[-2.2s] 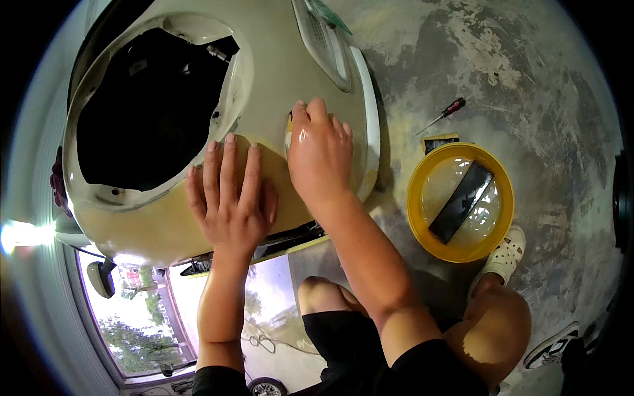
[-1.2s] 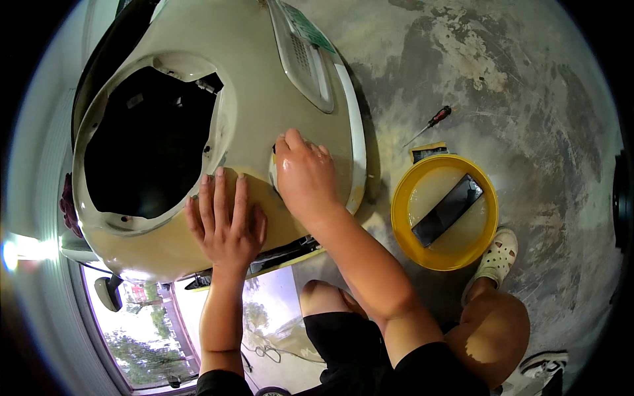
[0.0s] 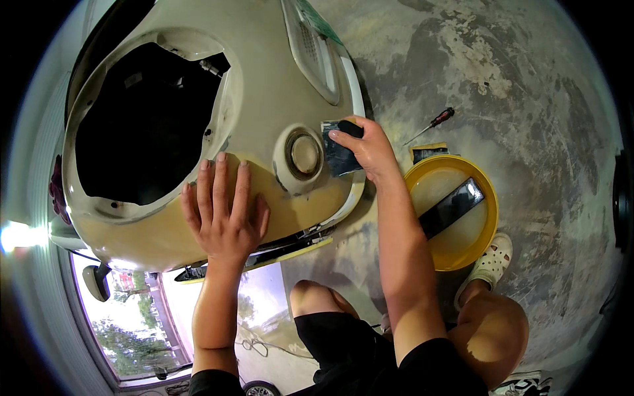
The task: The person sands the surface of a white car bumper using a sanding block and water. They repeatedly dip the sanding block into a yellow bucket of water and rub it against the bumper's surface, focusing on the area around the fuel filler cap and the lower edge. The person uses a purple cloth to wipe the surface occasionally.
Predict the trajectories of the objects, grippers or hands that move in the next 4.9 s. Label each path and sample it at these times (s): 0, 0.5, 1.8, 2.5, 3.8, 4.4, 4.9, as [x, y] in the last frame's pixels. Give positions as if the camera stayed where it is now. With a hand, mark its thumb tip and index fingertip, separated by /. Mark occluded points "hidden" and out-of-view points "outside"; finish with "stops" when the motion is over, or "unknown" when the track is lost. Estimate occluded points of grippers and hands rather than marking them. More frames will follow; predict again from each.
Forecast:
dark sandpaper with yellow backing: [341, 148] [339, 152] [333, 179] [334, 154] [329, 200] [318, 209] [325, 204]
right hand: [333, 133]/[333, 126] [317, 136]/[324, 131] [322, 153]/[328, 161] [314, 133]/[323, 131] [318, 171]/[320, 180] [306, 179]/[308, 188] [313, 175]/[312, 182]

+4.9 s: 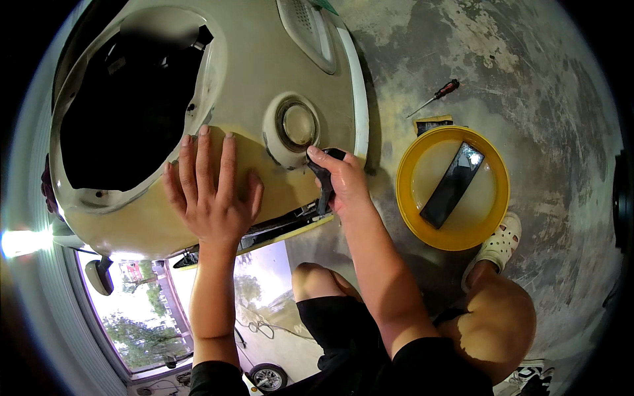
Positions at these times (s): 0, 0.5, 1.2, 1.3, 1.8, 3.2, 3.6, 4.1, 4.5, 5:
dark sandpaper with yellow backing: [323, 180] [319, 182] [293, 181] [298, 182] [289, 177] [290, 168] [277, 142] [333, 124] [345, 109] [295, 115]
right hand: [309, 149]/[308, 156] [309, 152]/[309, 159] [299, 189]/[297, 155] [300, 192]/[296, 151] [300, 191]/[290, 152] [290, 175]/[283, 145] [275, 145]/[275, 135] [331, 89]/[325, 90] [315, 89]/[310, 92] [291, 123]/[287, 109]

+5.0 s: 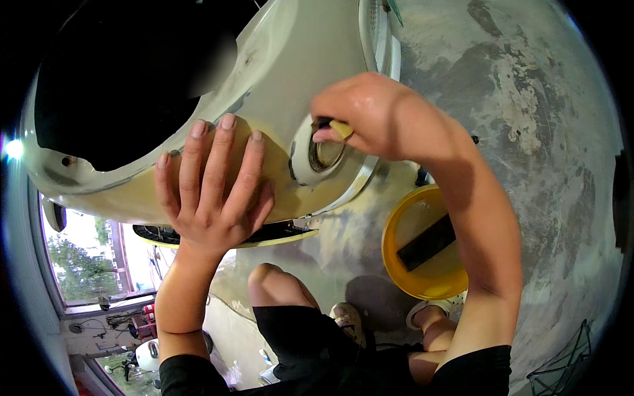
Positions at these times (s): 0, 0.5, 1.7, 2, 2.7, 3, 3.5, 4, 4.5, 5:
dark sandpaper with yellow backing: [333, 128] [313, 159] [330, 111] [346, 97] [368, 130] [366, 150] [347, 188] [326, 197] [349, 141] [330, 137]
left hand: [258, 178]/[253, 136] [257, 181]/[254, 141] [260, 184]/[246, 144] [260, 183]/[245, 143] [255, 180]/[248, 137] [254, 178]/[250, 133] [264, 172]/[258, 129] [275, 175]/[265, 131] [268, 172]/[262, 129] unknown
right hand: [325, 134]/[326, 116] [331, 140]/[325, 136] [328, 116]/[320, 107] [326, 112]/[333, 98] [341, 115]/[348, 115] [345, 122]/[350, 127] [341, 153]/[340, 160] [323, 160]/[322, 167] [338, 110]/[341, 108] [326, 106]/[328, 106]

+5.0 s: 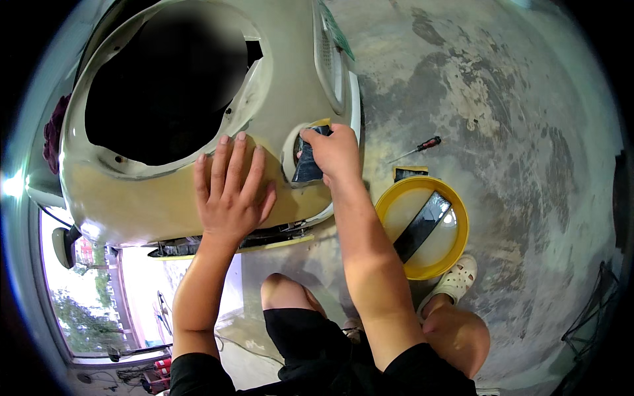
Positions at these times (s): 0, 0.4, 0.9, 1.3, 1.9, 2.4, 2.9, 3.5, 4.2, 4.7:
dark sandpaper with yellow backing: [310, 154] [302, 166] [376, 229] [375, 199] [372, 152] [339, 166] [342, 186] [342, 196] [342, 209] [365, 201]
yellow bucket: [421, 228] [421, 228] [421, 228] [421, 228] [421, 228] [421, 228] [421, 228] [421, 228] [429, 226] [469, 198]
right hand: [303, 131]/[304, 132] [297, 142]/[301, 147] [361, 217]/[365, 210] [387, 217]/[391, 216] [373, 159]/[375, 153] [339, 174]/[344, 161] [354, 177]/[351, 183] [329, 206]/[335, 196] [331, 214]/[348, 198] [365, 206]/[366, 201]

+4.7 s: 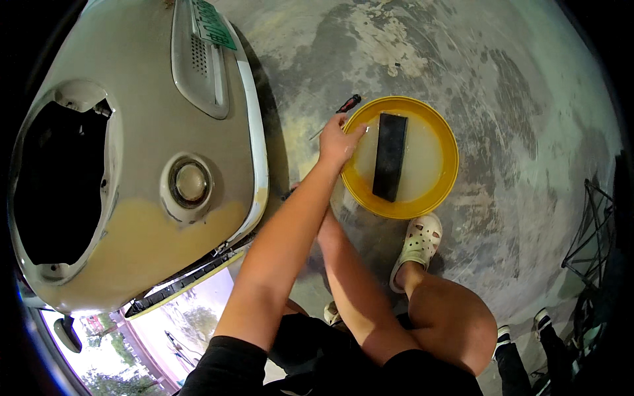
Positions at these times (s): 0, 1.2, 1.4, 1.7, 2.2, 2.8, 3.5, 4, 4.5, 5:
dark sandpaper with yellow backing: [288, 194] [392, 150] [365, 133] [279, 134] [259, 161] [258, 154] [253, 102] stops
left hand: [351, 122]/[342, 120] [366, 160]/[369, 165] [272, 128]/[284, 135] [201, 177]/[196, 156] [194, 210]/[197, 166] [191, 213]/[194, 166] [192, 222]/[195, 163] [192, 225]/[193, 168] stops
right hand: [289, 200]/[290, 194] [368, 155]/[371, 150] [357, 131]/[361, 124] [277, 139]/[277, 121] [265, 164]/[256, 144] [267, 161]/[257, 139] [260, 112]/[251, 94] stops

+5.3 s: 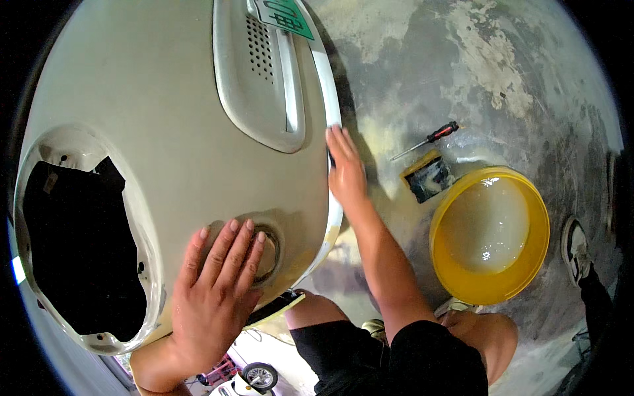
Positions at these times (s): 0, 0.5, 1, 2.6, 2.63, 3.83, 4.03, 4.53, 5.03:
dark sandpaper with yellow backing: [332, 156] [336, 188] [336, 83] [346, 155] [343, 166] [358, 153] [350, 150] [332, 162] [331, 163]
right hand: [341, 156]/[332, 126] [343, 195]/[335, 164] [346, 97]/[330, 74] [346, 181]/[341, 153] [347, 178]/[342, 151] [364, 156]/[371, 137] [352, 158]/[357, 143] [330, 173]/[332, 147] [327, 171]/[333, 143]

